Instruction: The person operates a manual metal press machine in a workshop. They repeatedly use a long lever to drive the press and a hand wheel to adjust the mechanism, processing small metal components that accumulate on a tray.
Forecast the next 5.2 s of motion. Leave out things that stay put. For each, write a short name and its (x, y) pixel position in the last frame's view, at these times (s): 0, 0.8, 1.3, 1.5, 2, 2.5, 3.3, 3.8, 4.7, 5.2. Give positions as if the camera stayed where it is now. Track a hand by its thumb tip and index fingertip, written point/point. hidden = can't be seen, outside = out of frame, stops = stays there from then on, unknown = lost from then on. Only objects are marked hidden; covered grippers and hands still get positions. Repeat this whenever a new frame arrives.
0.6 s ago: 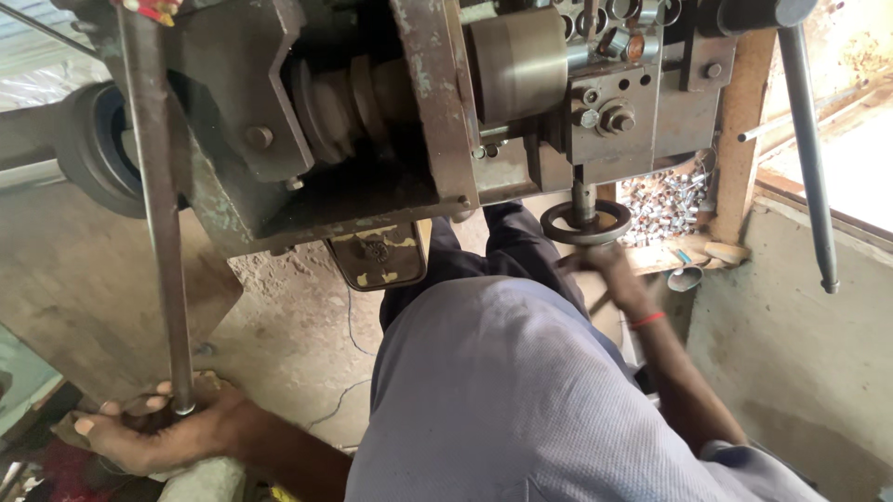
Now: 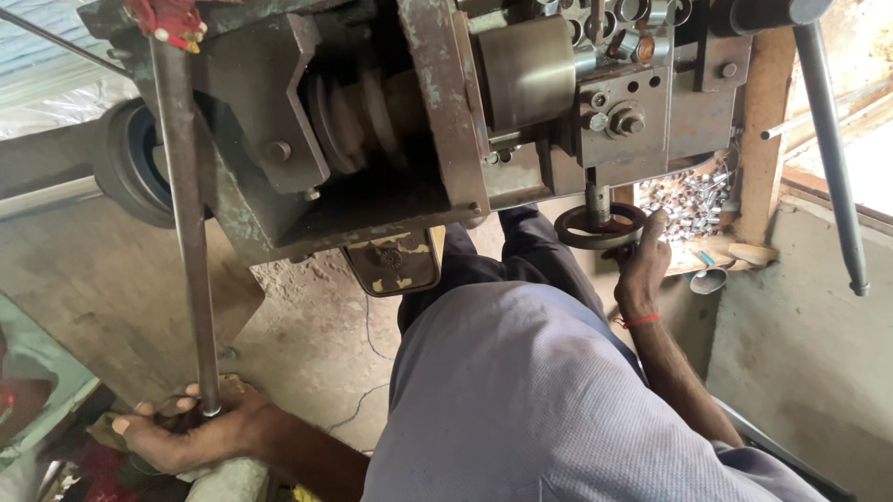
left hand: (115, 424)/(143, 407) (187, 390)/(124, 428) (191, 391)/(129, 426) (205, 392)/(148, 428) (182, 396)/(124, 430) (196, 390)/(141, 425) (195, 392)/(134, 428) stops
right hand: (664, 217)/(618, 219) (595, 234)/(584, 261) (564, 260)/(563, 277) (601, 236)/(585, 220) (607, 231)/(602, 218) (671, 217)/(624, 221) (557, 239)/(561, 239) (565, 239)/(572, 239) (622, 232)/(595, 248) (675, 216)/(628, 231)

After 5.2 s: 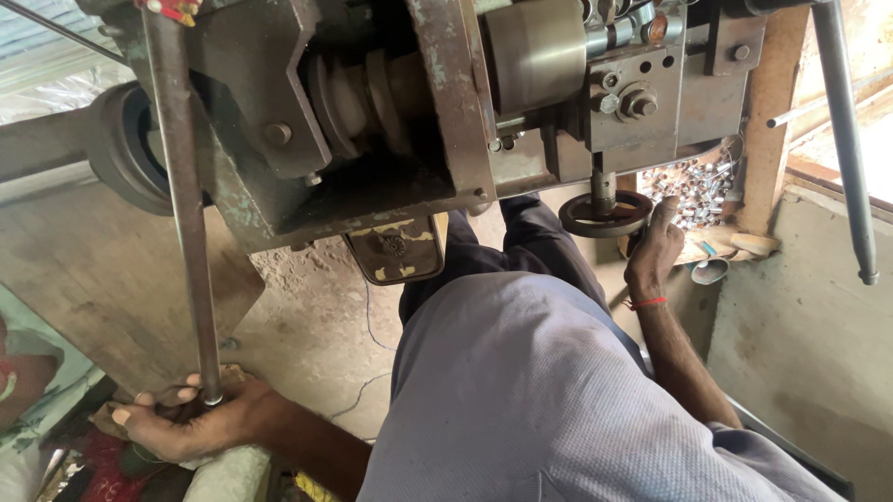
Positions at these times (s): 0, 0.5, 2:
right hand: (678, 203)/(631, 219) (553, 227)/(559, 228) (666, 207)/(620, 220)

